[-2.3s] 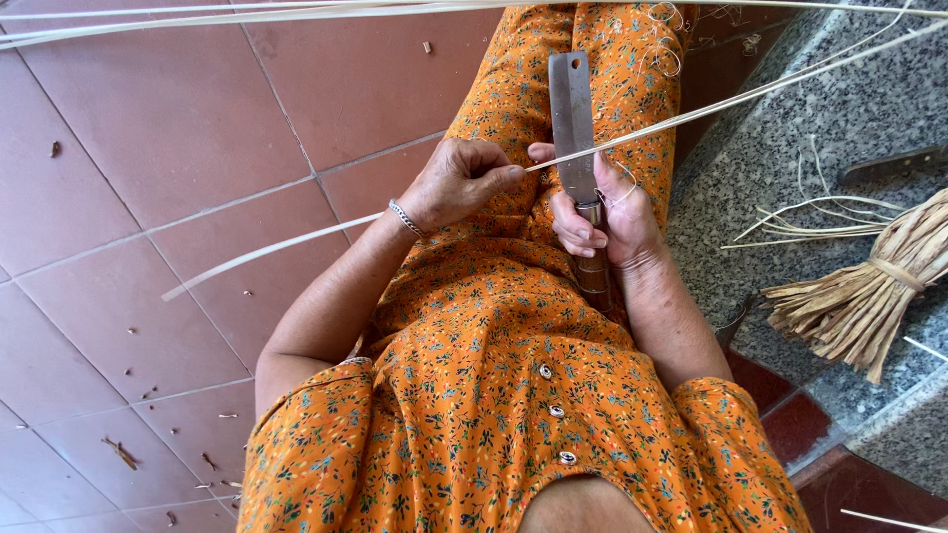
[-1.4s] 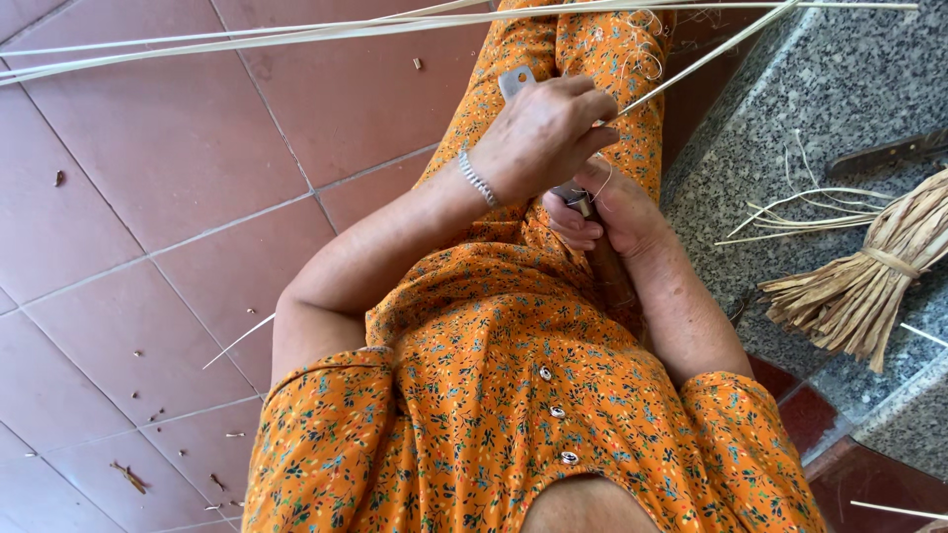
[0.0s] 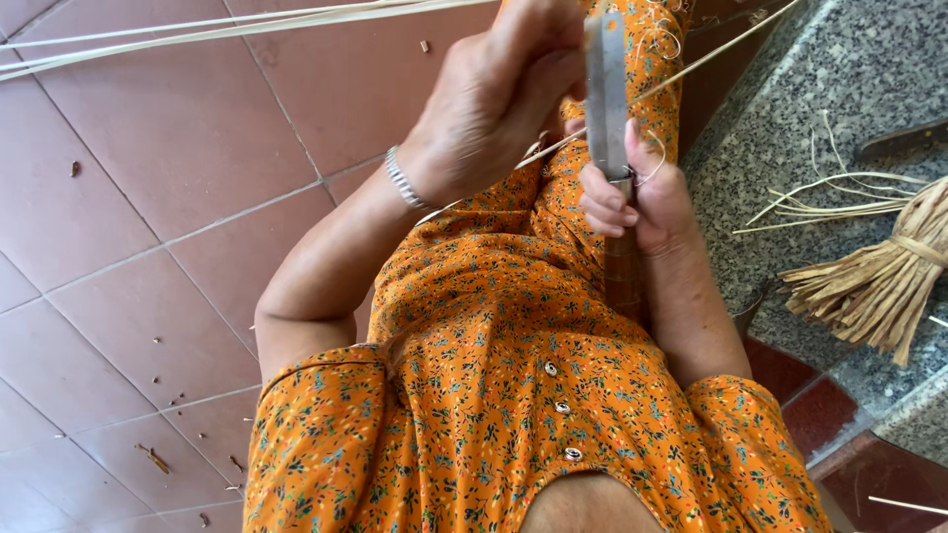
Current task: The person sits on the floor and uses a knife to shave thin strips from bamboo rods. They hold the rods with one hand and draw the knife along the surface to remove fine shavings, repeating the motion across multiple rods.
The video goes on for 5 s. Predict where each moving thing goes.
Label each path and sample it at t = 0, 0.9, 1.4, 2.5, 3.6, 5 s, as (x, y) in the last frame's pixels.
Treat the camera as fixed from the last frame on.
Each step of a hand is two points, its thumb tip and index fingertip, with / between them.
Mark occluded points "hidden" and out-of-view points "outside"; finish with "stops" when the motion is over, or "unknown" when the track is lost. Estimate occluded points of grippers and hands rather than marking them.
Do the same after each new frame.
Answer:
cleaver knife with wooden handle: (615, 166) (591, 195) (597, 183) (556, 178) (539, 184) (538, 187)
thin pale bamboo strip: (581, 133) (616, 128) (560, 150) (571, 128) (584, 127) (600, 124)
left hand: (570, 59)/(567, 42) (616, 121)/(596, 122) (477, 117)/(472, 143) (496, 167)/(489, 173) (500, 174)/(485, 189) (499, 181)/(493, 192)
right hand: (645, 124)/(582, 136) (602, 146)/(570, 179) (608, 137)/(560, 151) (567, 138)/(502, 153) (556, 151)/(503, 175) (553, 153)/(505, 182)

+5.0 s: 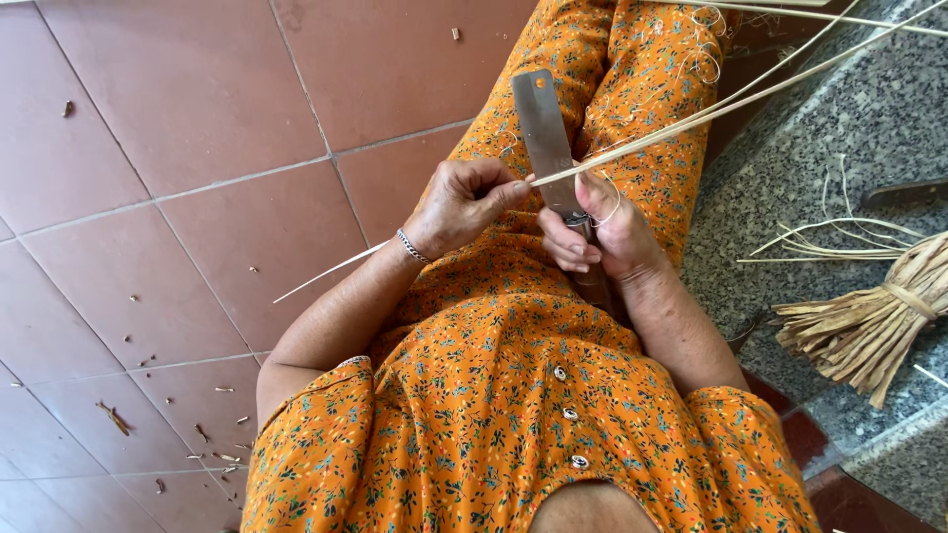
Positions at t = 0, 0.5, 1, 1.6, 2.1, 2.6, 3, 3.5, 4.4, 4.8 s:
cleaver knife with wooden handle: (567, 201) (561, 199) (570, 193) (576, 185) (554, 190) (577, 182) (554, 196) (578, 182) (569, 192) (551, 195)
thin pale bamboo strip: (637, 145) (646, 139) (652, 131) (645, 132) (664, 113) (671, 118) (688, 118) (691, 110) (699, 118) (724, 110)
right hand: (588, 169)/(533, 192) (581, 167)/(533, 178) (594, 163)/(522, 176) (602, 154)/(537, 161) (572, 164)/(532, 176) (600, 155)/(527, 167) (571, 168)/(528, 174) (606, 153)/(533, 158) (593, 165)/(517, 174) (577, 168)/(529, 171)

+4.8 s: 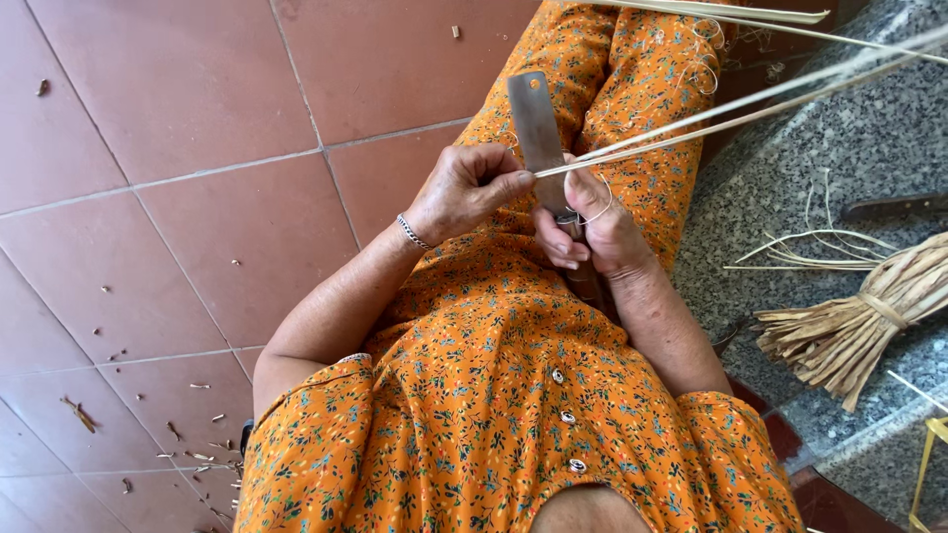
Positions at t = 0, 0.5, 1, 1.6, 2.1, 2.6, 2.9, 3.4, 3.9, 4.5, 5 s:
cleaver knife with wooden handle: (554, 200) (580, 189) (541, 199) (510, 187) (486, 199) (503, 210) (577, 178) (717, 134) (690, 162) (588, 210) (555, 224)
thin pale bamboo strip: (726, 124) (725, 120) (714, 81) (692, 19) outside outside outside (501, 82) (515, 63) (639, 61) (646, 94)
thin pale bamboo strip: hidden hidden (662, 74) (651, 21) outside outside outside (463, 31) (409, 30) (445, 103) (445, 103)
left hand: (528, 181)/(519, 186) (509, 181)/(500, 191) (500, 170)/(492, 166) (572, 92)/(549, 91) (545, 31)/(532, 52) unknown
right hand: (582, 174)/(533, 175) (607, 162)/(534, 160) (554, 169)/(520, 174) (511, 153)/(485, 173) (476, 154)/(459, 180) (489, 184)/(466, 178) (596, 166)/(533, 128) (705, 115)/(738, 70) (689, 125)/(704, 90) (574, 174)/(556, 120) (534, 190)/(529, 163)

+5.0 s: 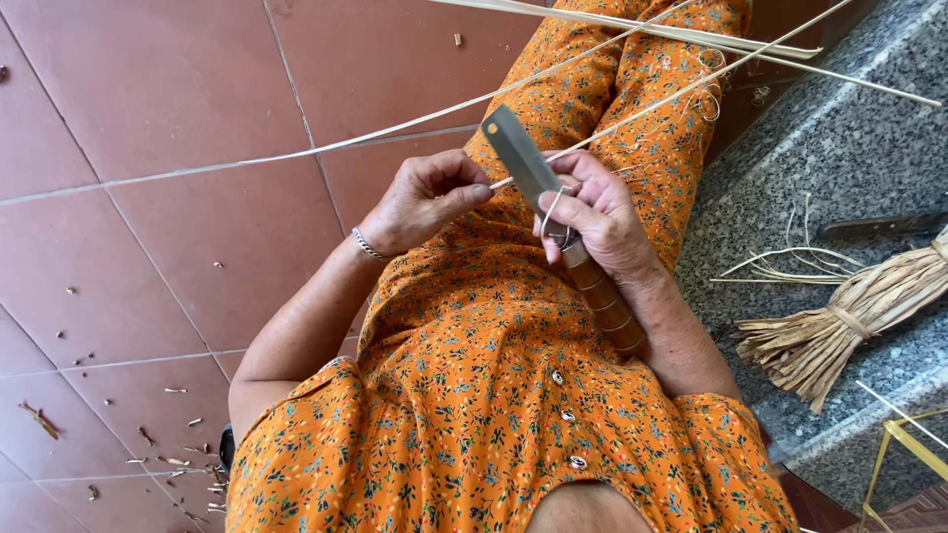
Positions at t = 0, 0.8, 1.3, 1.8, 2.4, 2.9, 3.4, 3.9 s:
cleaver knife with wooden handle: (563, 231) (602, 220) (590, 222) (638, 208) (619, 220) (631, 245) (610, 241) (746, 220)
thin pale bamboo strip: (652, 108) (589, 148) (591, 155) (576, 153) (568, 170) (557, 153) (554, 171) (514, 164)
left hand: (485, 194)/(485, 190) (457, 209)/(464, 191) (510, 201)/(515, 198) (527, 185)/(533, 161) (556, 126)/(556, 139) (551, 162)/(543, 157) (549, 186)/(548, 178) (511, 175)/(511, 169)
right hand: (545, 197)/(538, 170) (597, 180)/(599, 156) (583, 186)/(584, 158) (644, 164)/(641, 128) (622, 179)/(615, 150) (629, 208)/(672, 132) (603, 202)/(607, 146) (789, 167)/(781, 124)

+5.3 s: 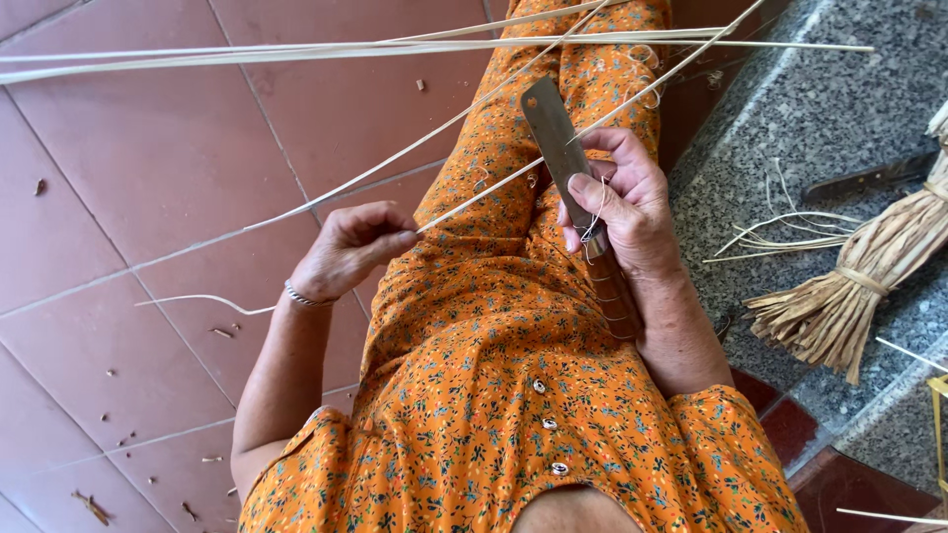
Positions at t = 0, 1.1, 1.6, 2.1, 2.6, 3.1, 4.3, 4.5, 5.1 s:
cleaver knife with wooden handle: (584, 212) (606, 210) (585, 239) (623, 194) (560, 238) (571, 231) (595, 221) (577, 230) (636, 216)
thin pale bamboo strip: (474, 200) (482, 187) (451, 190) (464, 195) (505, 184) (505, 194) (444, 205) (438, 207) (400, 223)
left hand: (411, 241)/(416, 236) (487, 193)/(494, 182) (518, 170)/(514, 162) (510, 186)/(507, 175) (502, 194)/(506, 185) (500, 206)/(498, 201) (476, 206)/(481, 197) (495, 199)/(496, 192) (444, 216)/(447, 206)
right hand: (573, 181)/(575, 146) (604, 177)/(605, 136) (578, 212)/(602, 134) (636, 159)/(654, 117) (550, 202)/(544, 166) (559, 196)/(558, 174) (589, 181)/(595, 160) (574, 192)/(578, 170) (639, 169)/(646, 151)

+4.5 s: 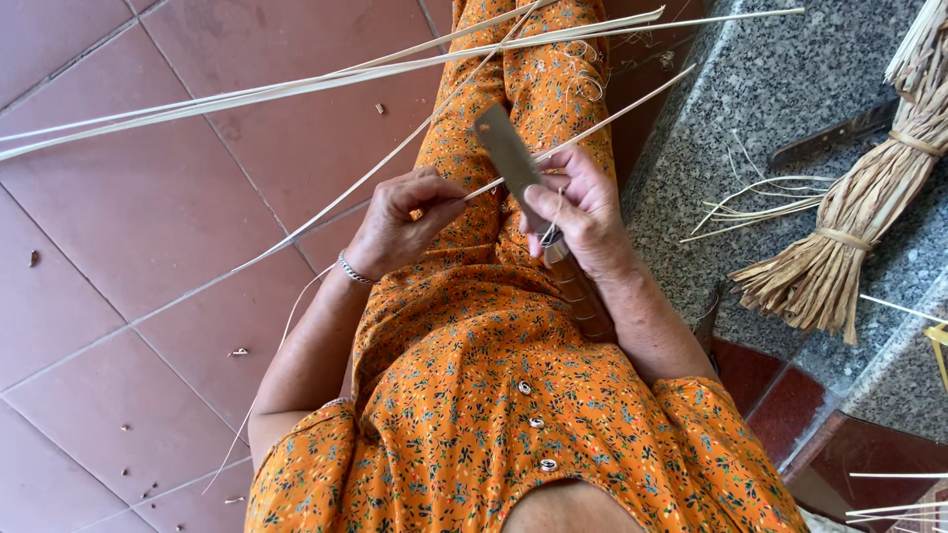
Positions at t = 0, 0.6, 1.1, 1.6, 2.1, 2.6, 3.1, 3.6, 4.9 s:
cleaver knife with wooden handle: (545, 227) (601, 205) (579, 211) (584, 201) (594, 210) (601, 223) (491, 215) (497, 193) (543, 199)
thin pale bamboo strip: (407, 224) (373, 244) (386, 210) (373, 172) outside (515, 22) (520, 48) (528, 62) (579, 88)
left hand: (463, 208)/(463, 201) (417, 231)/(419, 221) (435, 200)/(435, 192) (412, 183)/(424, 169) (205, 124)/(220, 119) (461, 146)/(479, 140) (414, 176)/(421, 163) (373, 216)/(369, 211) (443, 200)/(444, 195)
right hand: (535, 190)/(538, 169) (595, 159)/(601, 140) (572, 171)/(565, 127) (584, 159)/(565, 127) (594, 160)/(573, 119) (606, 196)/(594, 111) (467, 184)/(450, 146) (480, 164)/(472, 134) (522, 164)/(522, 143)

